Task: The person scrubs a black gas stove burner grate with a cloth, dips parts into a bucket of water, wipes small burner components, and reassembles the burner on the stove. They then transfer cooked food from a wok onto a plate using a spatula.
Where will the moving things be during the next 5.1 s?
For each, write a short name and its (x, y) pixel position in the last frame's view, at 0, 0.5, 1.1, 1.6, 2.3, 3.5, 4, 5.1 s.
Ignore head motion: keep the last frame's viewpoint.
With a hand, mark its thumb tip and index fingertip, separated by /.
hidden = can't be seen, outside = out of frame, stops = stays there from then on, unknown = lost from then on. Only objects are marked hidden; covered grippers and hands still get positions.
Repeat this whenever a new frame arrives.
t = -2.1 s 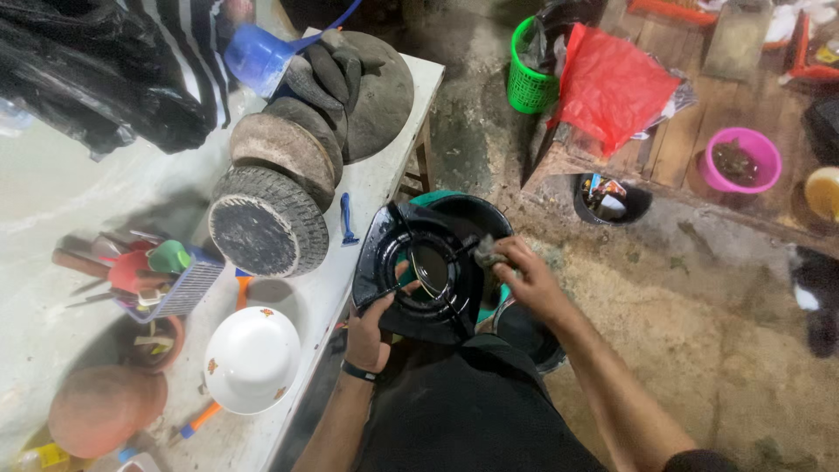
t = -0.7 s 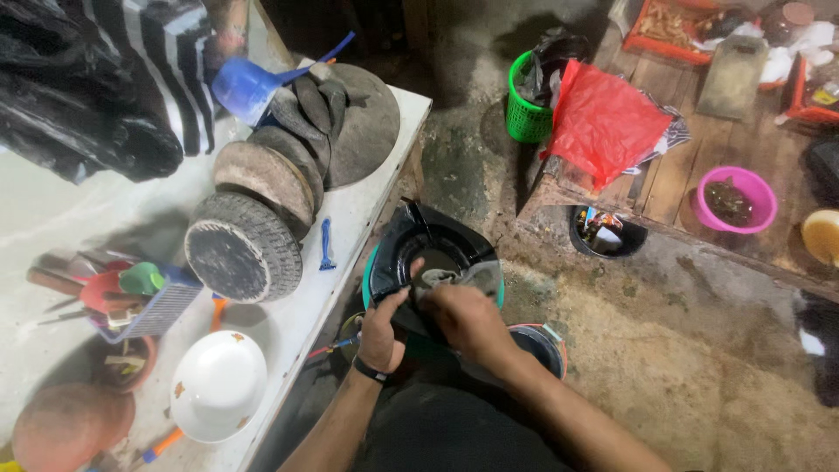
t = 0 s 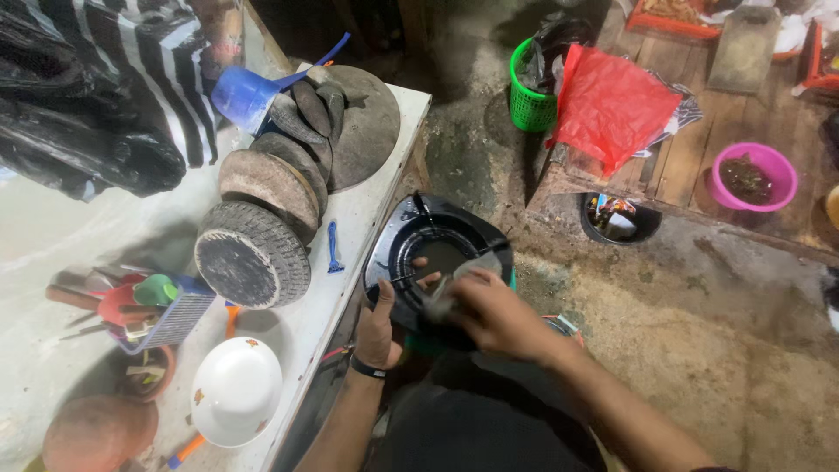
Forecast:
black square burner grate: (437, 265) (453, 259) (440, 252) (441, 268) (429, 249) (432, 254) (440, 254) (484, 328)
grey cloth: (461, 282) (453, 264) (471, 296) (497, 265) (424, 282) (477, 275) (430, 277) (436, 259)
left hand: (380, 272)/(409, 253) (392, 271)/(415, 264) (381, 290)/(420, 252) (357, 257)/(415, 255) (370, 272)/(411, 261) (384, 271)/(416, 250) (376, 285)/(416, 272) (381, 300)/(411, 283)
right hand: (451, 321)/(442, 298) (467, 274)/(462, 246) (458, 343)/(483, 306) (504, 308)/(502, 295) (433, 340)/(419, 305) (504, 273)/(495, 269) (410, 333)/(411, 287) (407, 299)/(402, 277)

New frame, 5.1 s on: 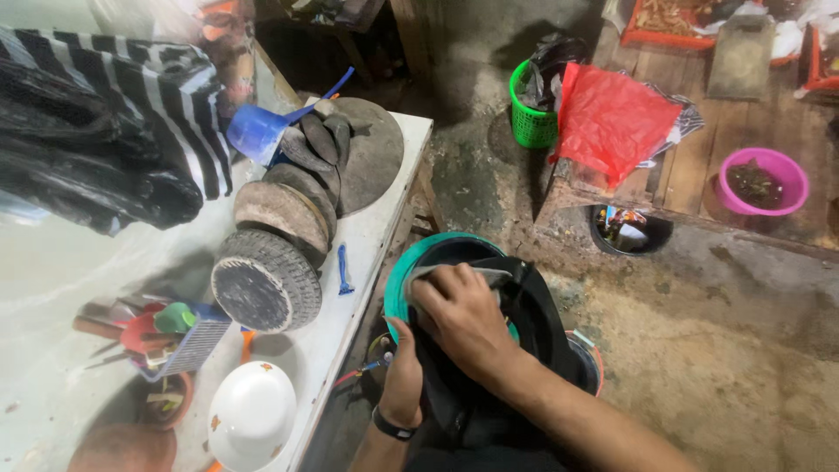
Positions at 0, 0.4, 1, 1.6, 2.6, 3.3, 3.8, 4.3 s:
black square burner grate: (496, 347) (484, 350) (463, 359) (462, 361) (468, 337) (455, 349) (470, 353) (462, 346)
grey cloth: (446, 278) (434, 285) (452, 277) (469, 301) (510, 312) (505, 354) (555, 296) (502, 332)
left hand: (392, 320)/(422, 302) (393, 319)/(423, 306) (382, 320)/(438, 341) (382, 302)/(434, 318) (418, 272)/(450, 301) (400, 286)/(430, 320) (418, 288)/(450, 321) (416, 285)/(444, 297)
right hand: (418, 318)/(413, 296) (411, 326)/(412, 313) (461, 310)/(445, 279) (480, 355)/(463, 318) (515, 318)/(513, 287) (538, 385)/(528, 349) (552, 317)/(547, 290) (517, 357)/(508, 331)

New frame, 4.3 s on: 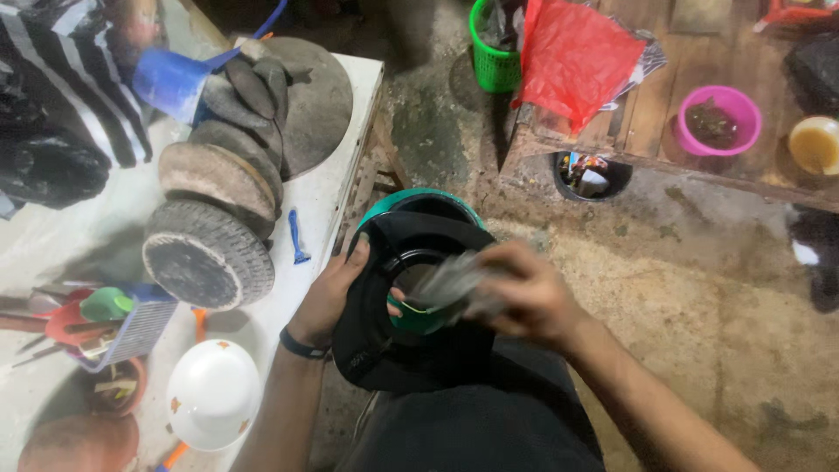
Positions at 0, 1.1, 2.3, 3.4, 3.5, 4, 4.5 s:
black square burner grate: (414, 303) (409, 288) (400, 238) (452, 313) (445, 320) (453, 309) (465, 318)
grey cloth: (455, 286) (413, 337) (415, 277) (403, 289) (428, 241) (493, 262) (443, 259)
left hand: (359, 242)/(393, 253) (369, 234)/(388, 268) (320, 228)/(355, 227) (387, 232)/(405, 229) (387, 234)/(403, 234) (399, 225)/(417, 234) (421, 223)/(430, 226)
right hand: (471, 310)/(460, 284) (456, 359)/(453, 347) (434, 323)/(424, 296) (407, 347)/(404, 314) (423, 300)/(419, 271) (482, 312)/(478, 270) (455, 292)/(452, 271)

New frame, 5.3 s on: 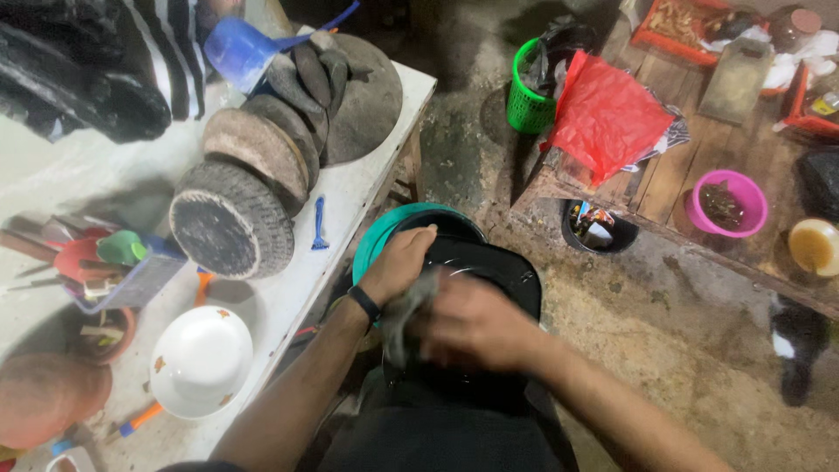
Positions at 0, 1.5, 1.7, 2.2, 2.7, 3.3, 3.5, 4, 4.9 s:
black square burner grate: (464, 319) (459, 308) (462, 313) (462, 323) (461, 306) (461, 313) (461, 314) (442, 312) (420, 314)
grey cloth: (409, 315) (508, 337) (511, 301) (488, 266) (491, 228) (491, 238) (476, 226) (477, 233) (437, 232)
left hand: (431, 229)/(437, 235) (411, 231)/(428, 245) (416, 236)/(429, 257) (414, 239)/(425, 249) (431, 218)/(425, 242) (430, 217)/(444, 229) (422, 219)/(442, 224) (372, 235)/(398, 241) (384, 248)/(398, 248)
right hand: (430, 350)/(423, 332) (541, 365)/(521, 346) (526, 300)/(531, 291) (494, 297)/(487, 272) (488, 265)/(497, 239) (477, 270)/(458, 254) (476, 263)/(463, 240) (495, 266)/(490, 242) (456, 281)/(454, 266)

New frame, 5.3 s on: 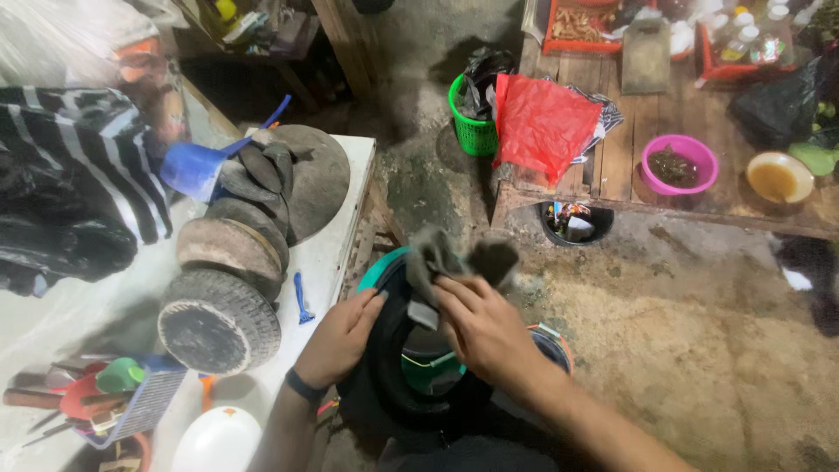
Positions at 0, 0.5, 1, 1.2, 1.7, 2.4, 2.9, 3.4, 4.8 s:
black square burner grate: (419, 361) (408, 367) (378, 410) (417, 399) (439, 373) (425, 344) (448, 341) (437, 344) outside
grey cloth: (446, 266) (430, 300) (395, 322) (435, 322) (430, 287) (415, 358) (409, 363) (502, 339) outside
left hand: (379, 298)/(384, 298) (347, 338)/(352, 309) (321, 358)/(323, 365) (362, 342)/(364, 338) (405, 304)/(410, 311) (394, 285)/(389, 302) (409, 292)/(409, 308) (403, 295)/(406, 310) outside
right hand: (452, 317)/(439, 287) (458, 337)/(429, 310) (418, 371)/(404, 343) (451, 360)/(449, 344) (460, 340)/(453, 324) (412, 345)/(412, 333) (413, 407)/(381, 390) (530, 378)/(514, 367) outside

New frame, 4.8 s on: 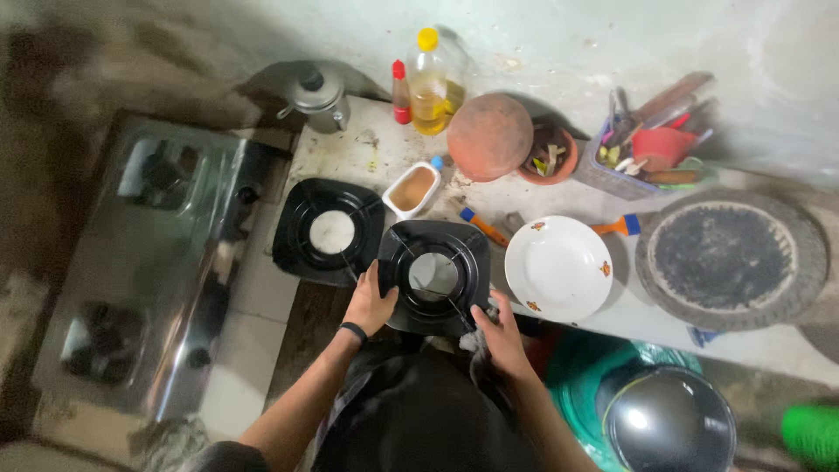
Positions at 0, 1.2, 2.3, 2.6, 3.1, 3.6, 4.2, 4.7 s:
black square burner grate: (434, 275) (460, 281) hidden hidden hidden hidden hidden hidden
grey cloth: (477, 341) (528, 368) outside outside outside outside outside outside
small round black burner cap: hidden hidden hidden hidden (682, 459) (674, 445) (663, 433) (693, 428)
left hand: (399, 285)/(374, 251) (532, 373)/(535, 326) (654, 449)/(645, 441) (680, 451)/(686, 447) (681, 455)/(680, 448) (675, 431)/(673, 430) (663, 429)/(664, 424) (674, 425)/(696, 417)
right hand: (474, 306)/(482, 289) (577, 369)/(544, 357) outside outside outside outside outside outside

